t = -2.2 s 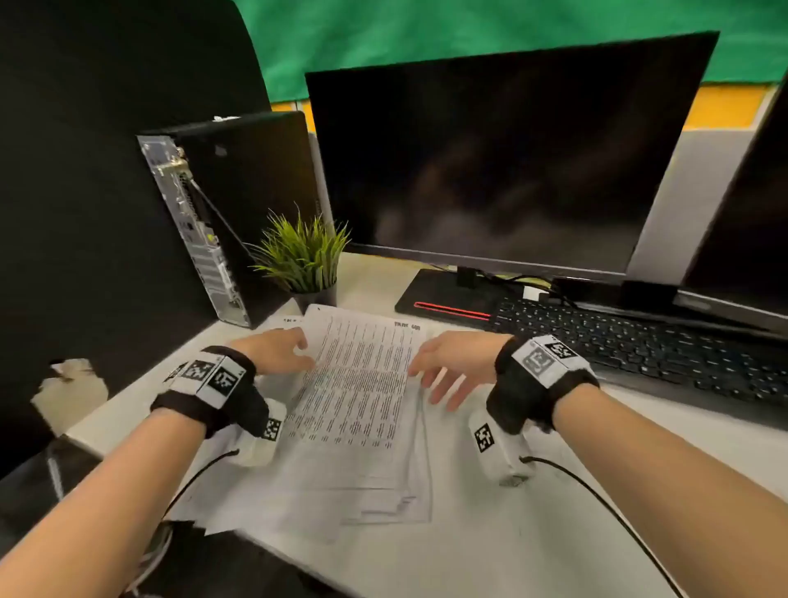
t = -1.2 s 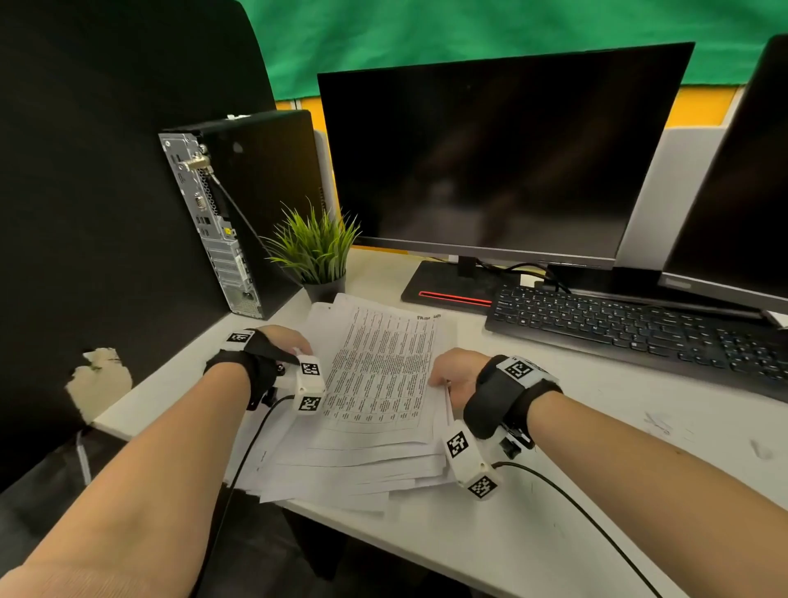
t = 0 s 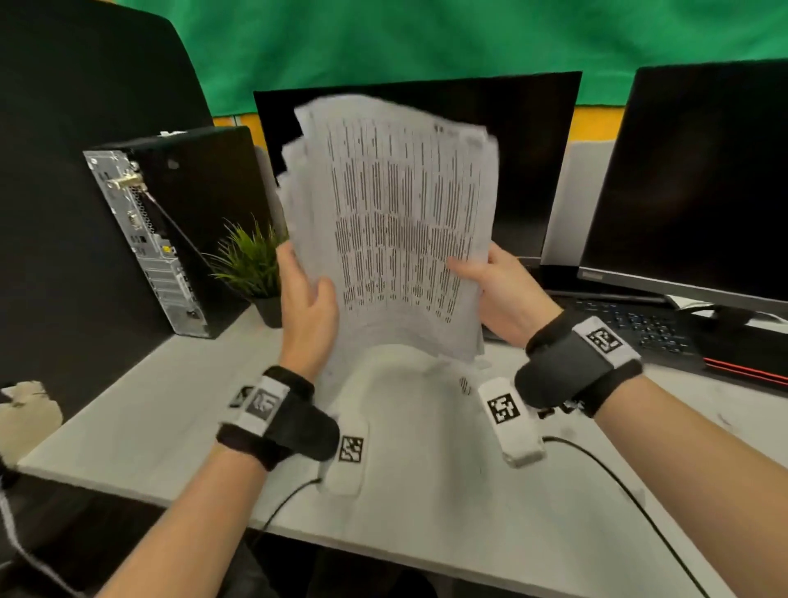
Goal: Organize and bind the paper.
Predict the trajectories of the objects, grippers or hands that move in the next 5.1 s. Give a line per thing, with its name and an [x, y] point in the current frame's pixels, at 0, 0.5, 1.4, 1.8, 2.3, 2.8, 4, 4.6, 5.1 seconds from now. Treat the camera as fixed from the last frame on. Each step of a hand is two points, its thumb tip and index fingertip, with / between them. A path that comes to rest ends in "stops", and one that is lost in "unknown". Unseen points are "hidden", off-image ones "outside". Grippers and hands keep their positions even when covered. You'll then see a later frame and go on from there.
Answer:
stack of printed paper: [394, 228] [413, 298] [461, 256] [496, 283] [478, 314] [476, 316] [482, 243] [484, 309] [480, 312]
left hand: [326, 278]/[310, 230] [351, 273]/[326, 255] [399, 214]/[400, 205] [447, 218]/[422, 210] [388, 280]/[388, 265] [403, 223]/[382, 243] [407, 230]/[409, 207] [421, 301]/[412, 283] [410, 292]/[408, 289]
right hand: [449, 262]/[438, 237] [471, 263]/[463, 244] [530, 211]/[544, 121] [563, 211]/[553, 203] [554, 301]/[555, 281] [543, 282]/[539, 242] [535, 249]/[528, 227] [548, 260]/[569, 224] [564, 232]/[578, 175]

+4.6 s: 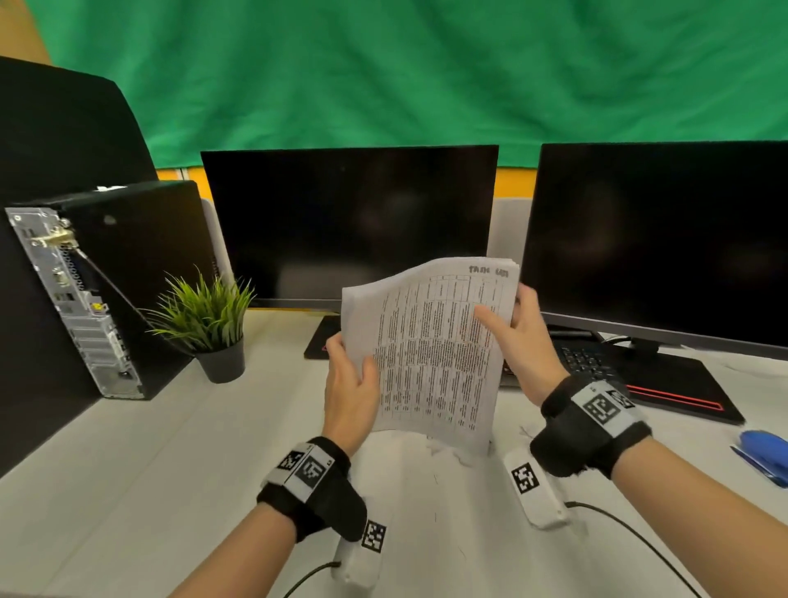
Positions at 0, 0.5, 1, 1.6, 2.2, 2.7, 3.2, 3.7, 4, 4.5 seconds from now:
stack of printed paper: [428, 355] [425, 359] [428, 321] [503, 464] [506, 467] [509, 465] [506, 466] [506, 463] [508, 464] [503, 471]
blue stapler: [766, 454] [766, 454] [766, 454] [766, 454] [766, 454] [761, 410] [509, 324] [464, 323] [449, 318] [436, 317]
left hand: [369, 350]/[359, 333] [358, 342]/[356, 339] [357, 319]/[359, 306] [440, 387]/[450, 401] [434, 384]/[425, 383] [436, 384]/[432, 382] [435, 374]/[435, 368] [435, 364]/[438, 357] [432, 362]/[433, 361] [432, 365]/[432, 366]
right hand: [481, 307]/[497, 275] [492, 283]/[499, 234] [488, 295]/[478, 268] [556, 405]/[542, 399] [734, 439]/[735, 412] [710, 403]/[717, 419] [487, 310]/[494, 312] [439, 304]/[465, 306] [424, 292]/[432, 310] [410, 295]/[420, 315]

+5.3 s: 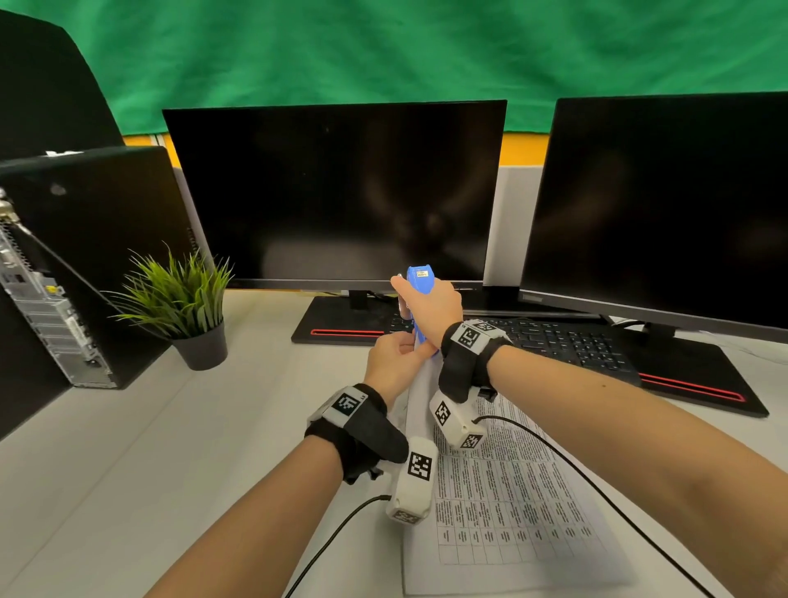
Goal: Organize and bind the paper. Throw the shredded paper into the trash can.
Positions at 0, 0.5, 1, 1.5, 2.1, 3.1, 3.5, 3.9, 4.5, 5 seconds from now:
stack of printed paper: [502, 471] [482, 451] [470, 428] [419, 386] [229, 452] [207, 449] stops
blue stapler: [420, 296] [471, 269] [783, 434] outside outside stops
shredded paper scraps: [713, 488] [713, 488] [713, 488] [713, 488] [713, 488] [495, 484] [521, 487] [512, 485] [578, 474] [542, 480]
left hand: [436, 339]/[429, 343] [416, 366]/[418, 354] [395, 348]/[394, 334] [338, 329]/[341, 322] [175, 384]/[181, 370] [428, 441]/[404, 397] [510, 475]/[492, 446] [452, 528]/[428, 468] [572, 502]/[544, 484] [456, 499]/[417, 447]
right hand: [397, 276]/[407, 300] [473, 224]/[465, 253] [773, 435]/outside [728, 414]/[757, 393] [490, 403]/[484, 379] [507, 476]/[483, 452] [502, 428]/[488, 403] [571, 441]/[552, 411] [627, 482]/[616, 484] [653, 461]/[643, 444]

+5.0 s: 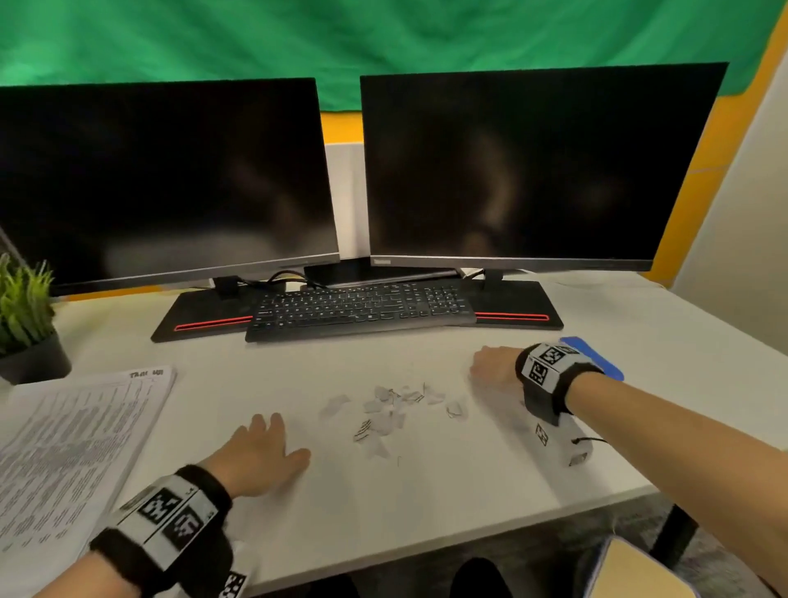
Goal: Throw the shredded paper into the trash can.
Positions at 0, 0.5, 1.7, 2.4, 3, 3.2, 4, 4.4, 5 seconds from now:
shredded paper scraps: [388, 413] [406, 402] [388, 420] [398, 402] [405, 394] [403, 394] [404, 395] [412, 393] [419, 380]
left hand: [309, 447]/[277, 413] [405, 417]/[362, 393] [331, 457]/[323, 453] [333, 472]/[310, 460] [398, 421]/[379, 384] [394, 425]/[406, 352] [389, 390]/[398, 385] [391, 394]/[400, 388] [395, 360]/[399, 357]
right hand: [479, 379]/[477, 368] [537, 406]/[532, 381] [414, 414]/[417, 419] [430, 388]/[448, 387] [418, 411]/[411, 362] [406, 428]/[401, 372] [416, 395]/[413, 395] [425, 388]/[430, 381] [444, 375]/[448, 365]

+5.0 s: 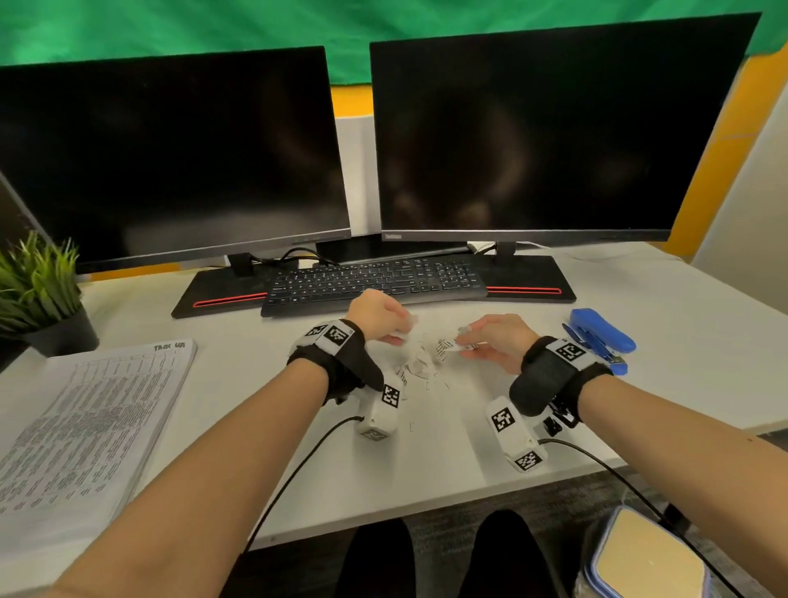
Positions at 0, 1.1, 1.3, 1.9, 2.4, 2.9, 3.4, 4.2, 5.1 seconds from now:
shredded paper scraps: [431, 350] [762, 493] [723, 530] [637, 582] [615, 586] [534, 501] [408, 371] [408, 371] [435, 382]
tan swing lid of blue-rimmed trash can: [648, 556] [648, 556] [648, 556] [648, 556] [655, 560] [675, 567] [649, 557] stops
left hand: [408, 330]/[411, 327] [781, 517]/[772, 519] [706, 536]/[704, 544] [651, 558]/[655, 564] [634, 561]/[639, 562] [671, 545]/[662, 540] outside [303, 368]/[312, 363] [431, 380]/[423, 379]
right hand: [456, 344]/[460, 335] outside [762, 525]/[774, 520] [672, 576]/[683, 572] [655, 580]/[642, 571] [688, 557]/[667, 551] outside [432, 358]/[429, 355] [482, 359]/[472, 358]

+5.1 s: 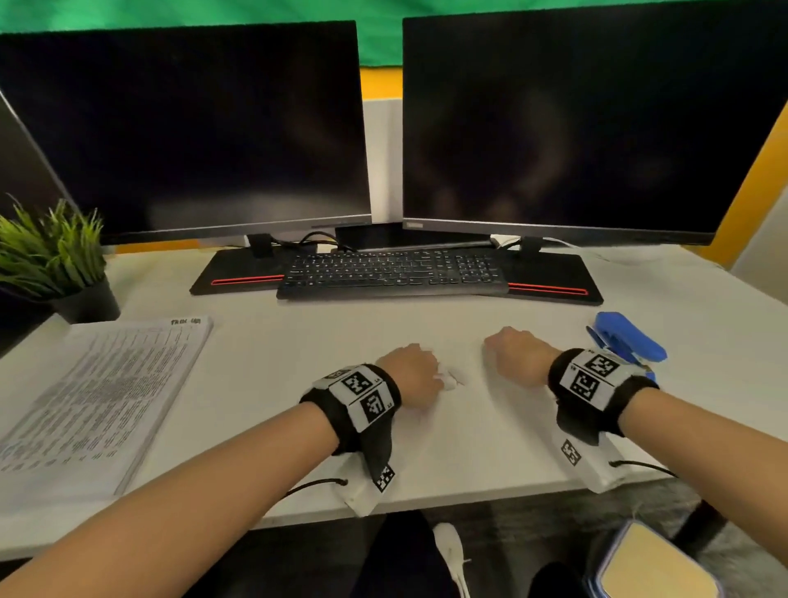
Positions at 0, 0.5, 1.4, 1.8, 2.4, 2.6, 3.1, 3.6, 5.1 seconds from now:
shredded paper scraps: [448, 377] [439, 375] [432, 364] [436, 364] [426, 344] [404, 318] [645, 341] outside hidden
tan swing lid of blue-rimmed trash can: [655, 566] [655, 566] [655, 566] [655, 566] [655, 566] [655, 566] [655, 566] [655, 566] [663, 584]
left hand: [445, 374]/[437, 373] [434, 395]/[416, 379] [429, 371]/[429, 357] [430, 364]/[426, 355] [393, 333]/[394, 333] [391, 324]/[389, 321] [639, 354]/[636, 352] outside [645, 576]/[643, 576]
right hand: [499, 357]/[489, 355] [467, 384]/[461, 354] [447, 368]/[437, 371] [456, 368]/[444, 369] [449, 358]/[444, 355] [456, 341]/[451, 333] [694, 386]/[692, 374] outside outside/[653, 589]

